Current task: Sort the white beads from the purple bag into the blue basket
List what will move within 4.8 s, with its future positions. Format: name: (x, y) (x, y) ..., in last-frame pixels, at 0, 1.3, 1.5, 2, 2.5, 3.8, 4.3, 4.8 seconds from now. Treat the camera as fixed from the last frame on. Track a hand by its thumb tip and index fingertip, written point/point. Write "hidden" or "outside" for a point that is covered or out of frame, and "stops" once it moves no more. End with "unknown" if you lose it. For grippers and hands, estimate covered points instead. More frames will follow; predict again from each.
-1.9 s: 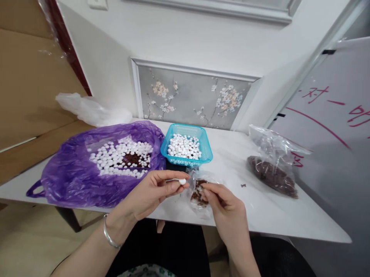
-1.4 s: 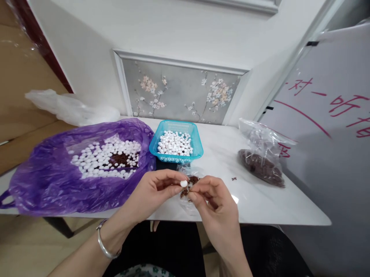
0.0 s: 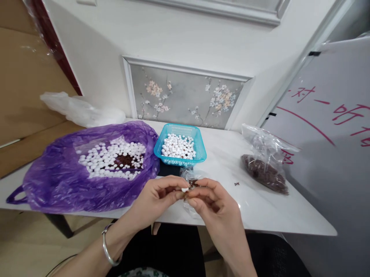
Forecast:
white bead: (185, 189) (174, 183) (172, 183) (169, 184) (180, 196) (178, 180) (175, 177) (165, 169)
left hand: (185, 194)/(190, 190) (175, 183)/(176, 179) (168, 180)/(173, 180) (171, 180)/(171, 177) (176, 195)/(181, 193) (179, 184)/(179, 163) (175, 180)/(176, 160) (163, 163)/(170, 169)
right hand: (190, 196)/(196, 185) (204, 194)/(203, 189) (205, 193)/(203, 189) (201, 194)/(198, 195) (197, 210)/(196, 210) (198, 190)/(193, 192) (195, 190)/(186, 188) (192, 191)/(185, 190)

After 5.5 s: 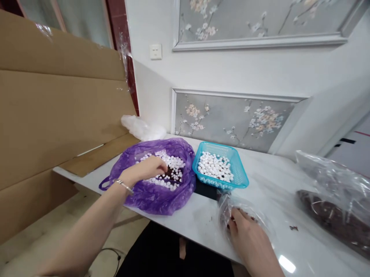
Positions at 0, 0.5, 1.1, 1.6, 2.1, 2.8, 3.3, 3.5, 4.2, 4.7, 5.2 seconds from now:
white bead: hidden hidden (193, 189) (234, 208) (237, 212) (237, 217) (237, 221) (235, 219) (226, 212) (227, 214) hidden
left hand: (167, 172)/(169, 175) (162, 181)/(166, 181) (194, 187)/(197, 190) (234, 208)/(235, 204) (240, 209)/(240, 210) (238, 218)/(240, 217) (238, 222)/(243, 223) (238, 223)/(242, 223) (231, 220)/(230, 212) (231, 225)/(233, 214) (219, 165)/(223, 156)
right hand: (235, 217)/(227, 219) (233, 221)/(224, 221) (235, 212)/(230, 219) (250, 218)/(248, 222) (242, 221)/(243, 222) (238, 224)/(240, 228) (235, 222)/(241, 227) (236, 220)/(242, 227) (246, 219)/(241, 219) (244, 218)/(241, 219) (240, 215)/(233, 213)

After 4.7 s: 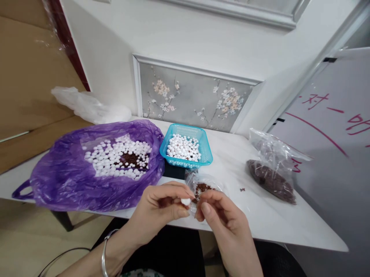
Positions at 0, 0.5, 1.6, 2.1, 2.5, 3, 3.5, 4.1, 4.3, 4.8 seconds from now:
white bead: hidden hidden (134, 160) (168, 176) (193, 185) (198, 189) (200, 192) (198, 194) (193, 190) (191, 191)
left hand: (190, 211)/(191, 200) (183, 150)/(188, 140) (134, 161)/(141, 158) (169, 175)/(172, 172) (194, 186)/(194, 181) (200, 189)/(200, 185) (202, 192)/(201, 191) (198, 192)/(200, 191) (195, 193)/(197, 188) (194, 193)/(198, 189)
right hand: (203, 200)/(200, 201) (203, 193)/(198, 193) (199, 194)/(193, 200) (206, 192)/(197, 195) (211, 191)/(206, 190) (203, 200)/(205, 202) (200, 199)/(200, 202) (199, 198)/(205, 193) (206, 196)/(207, 191) (204, 194)/(201, 191)

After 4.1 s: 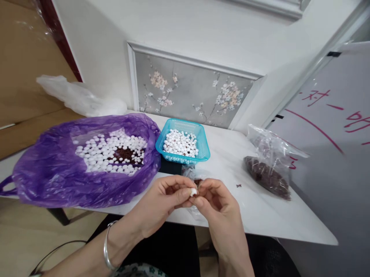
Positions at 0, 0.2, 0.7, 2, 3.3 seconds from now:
white bead: (193, 192) (188, 187) (186, 188) hidden hidden
left hand: (194, 189)/(195, 189) (190, 190)/(193, 185) (189, 190)/(193, 186) (124, 173)/(131, 175) (167, 194)/(170, 180)
right hand: (195, 195)/(200, 190) (201, 193)/(202, 187) (200, 191)/(196, 188) (193, 189)/(191, 191) (197, 201)/(198, 200)

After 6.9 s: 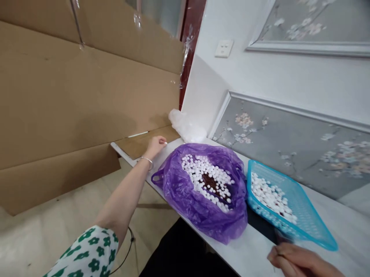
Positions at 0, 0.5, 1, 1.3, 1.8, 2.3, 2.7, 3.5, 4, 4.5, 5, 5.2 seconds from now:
small brown bead cap: hidden (279, 255) outside outside outside outside outside outside outside outside hidden hidden
left hand: (168, 134)/(167, 132) (182, 130)/(183, 129) (222, 190)/(225, 201) (229, 189)/(233, 196) (349, 276)/outside outside outside outside outside outside outside outside

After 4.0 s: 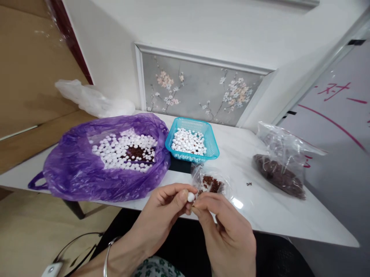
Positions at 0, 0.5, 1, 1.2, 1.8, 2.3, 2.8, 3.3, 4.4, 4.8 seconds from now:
white bead: (191, 197) (190, 200) (189, 205) (190, 203) (176, 175) (190, 145) hidden hidden hidden hidden
left hand: (192, 190)/(198, 193) (191, 195)/(198, 198) (190, 199)/(199, 204) (190, 198)/(199, 202) (184, 179)/(182, 170) (194, 146)/(195, 142) (145, 154)/(151, 156) (142, 162)/(147, 165) (188, 188)/(191, 191) (188, 193)/(191, 192)
right hand: (199, 205)/(193, 214) (195, 205)/(192, 214) (191, 204)/(198, 207) (189, 200)/(197, 201) (221, 187)/(213, 184) (205, 195)/(199, 196) (207, 187)/(200, 188) (211, 187)/(204, 184) (204, 204)/(202, 211) (203, 203)/(198, 210)

